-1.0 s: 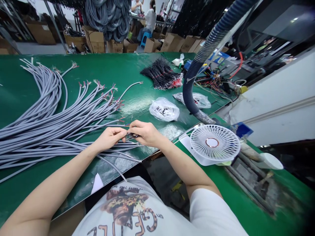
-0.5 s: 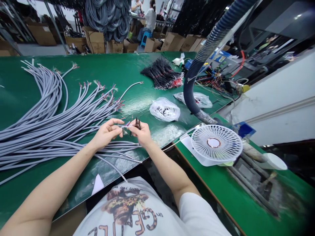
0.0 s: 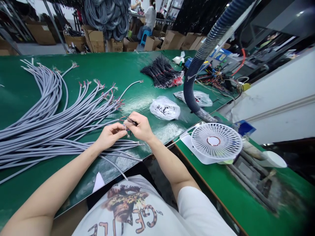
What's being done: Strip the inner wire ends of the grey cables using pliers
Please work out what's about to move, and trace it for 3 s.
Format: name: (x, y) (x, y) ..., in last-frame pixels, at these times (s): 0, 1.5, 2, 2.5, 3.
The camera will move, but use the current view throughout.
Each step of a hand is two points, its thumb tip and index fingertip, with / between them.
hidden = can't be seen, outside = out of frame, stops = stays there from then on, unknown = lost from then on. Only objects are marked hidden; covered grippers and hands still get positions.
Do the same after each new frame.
grey cable with red inner wires: (121, 128) (126, 139) stops
left hand: (128, 132)/(125, 131) (130, 138)/(125, 140) (130, 138)/(125, 140) (130, 139)/(125, 141) (129, 135)/(124, 138)
right hand: (125, 121)/(129, 127) (134, 142)/(129, 139) (133, 142)/(127, 141) (131, 143)/(128, 144) (132, 139)/(130, 141)

